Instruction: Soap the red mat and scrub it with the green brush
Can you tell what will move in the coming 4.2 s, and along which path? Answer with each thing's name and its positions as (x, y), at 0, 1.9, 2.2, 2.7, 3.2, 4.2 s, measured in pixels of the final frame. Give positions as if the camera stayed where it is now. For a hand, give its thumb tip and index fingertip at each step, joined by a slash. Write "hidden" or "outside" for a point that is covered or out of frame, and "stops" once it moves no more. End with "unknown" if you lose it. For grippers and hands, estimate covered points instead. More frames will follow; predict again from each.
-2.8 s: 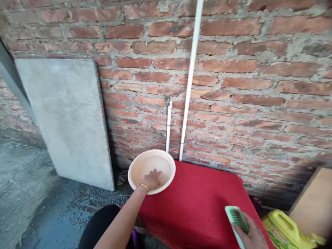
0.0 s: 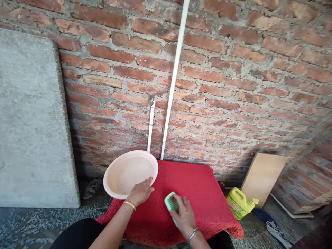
green scrub brush: (172, 203) (222, 223) (190, 199) (182, 189) (187, 184) (197, 177)
left hand: (150, 189)/(151, 179) (148, 191)/(152, 185) (144, 192)/(150, 182) (142, 192)/(149, 187) (145, 194)/(149, 186) (143, 191)/(148, 186)
right hand: (177, 210)/(174, 196) (221, 228)/(219, 213) (190, 201)/(190, 191) (181, 189)/(181, 181) (157, 172)/(157, 165) (196, 176)/(198, 171)

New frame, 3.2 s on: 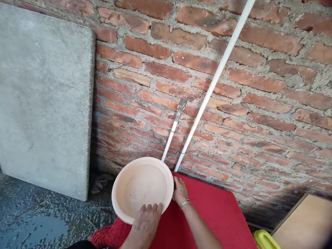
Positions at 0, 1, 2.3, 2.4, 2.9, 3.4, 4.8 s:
green scrub brush: (204, 213) (218, 206) outside outside (192, 228) outside (171, 240)
right hand: (170, 187)/(170, 178) (217, 205)/(219, 198) outside outside (196, 240)/(192, 221) outside outside/(172, 235)

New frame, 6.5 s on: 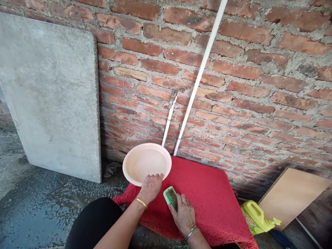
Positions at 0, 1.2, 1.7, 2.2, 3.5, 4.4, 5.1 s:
green scrub brush: (171, 199) (201, 198) (183, 187) (232, 207) (194, 190) (225, 193) (180, 172)
right hand: (173, 204)/(176, 195) (201, 199)/(204, 197) (185, 192)/(188, 187) (229, 206)/(231, 206) (196, 193)/(197, 188) (223, 191)/(227, 192) (181, 175)/(183, 171)

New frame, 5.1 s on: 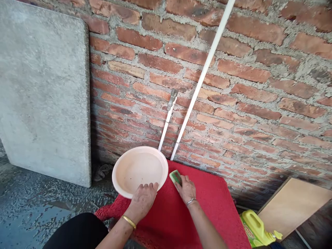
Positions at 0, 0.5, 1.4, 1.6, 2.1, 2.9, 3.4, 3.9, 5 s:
green scrub brush: (176, 179) (219, 191) (210, 182) (213, 184) (222, 191) (239, 205) (220, 206) (221, 232) (158, 221)
right hand: (178, 182)/(180, 178) (218, 189)/(221, 190) (209, 181)/(212, 182) (211, 182)/(215, 183) (168, 170)/(170, 166) (239, 201)/(243, 206) (221, 208)/(224, 206) (222, 237)/(225, 231) (162, 232)/(165, 216)

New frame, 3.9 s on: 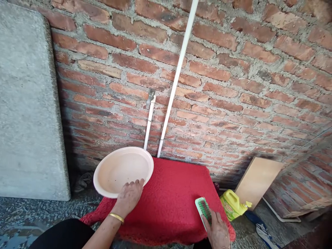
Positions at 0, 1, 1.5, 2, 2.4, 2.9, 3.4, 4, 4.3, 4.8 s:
green scrub brush: (204, 211) (147, 215) (207, 216) (173, 212) (147, 210) (154, 204) (198, 200) (154, 186) (151, 187) (196, 187)
right hand: (204, 214)/(208, 210) (151, 223)/(153, 209) (203, 218)/(205, 213) unknown

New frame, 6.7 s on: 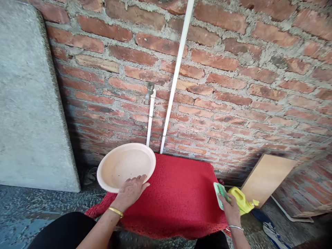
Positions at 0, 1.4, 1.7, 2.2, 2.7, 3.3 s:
green scrub brush: (220, 194) (198, 180) (158, 179) (197, 172) (209, 178) (162, 166)
right hand: (220, 193)/(221, 192) (197, 180)/(200, 178) (157, 183)/(158, 175) (197, 173)/(202, 170) (208, 176)/(213, 176) (161, 170)/(163, 164)

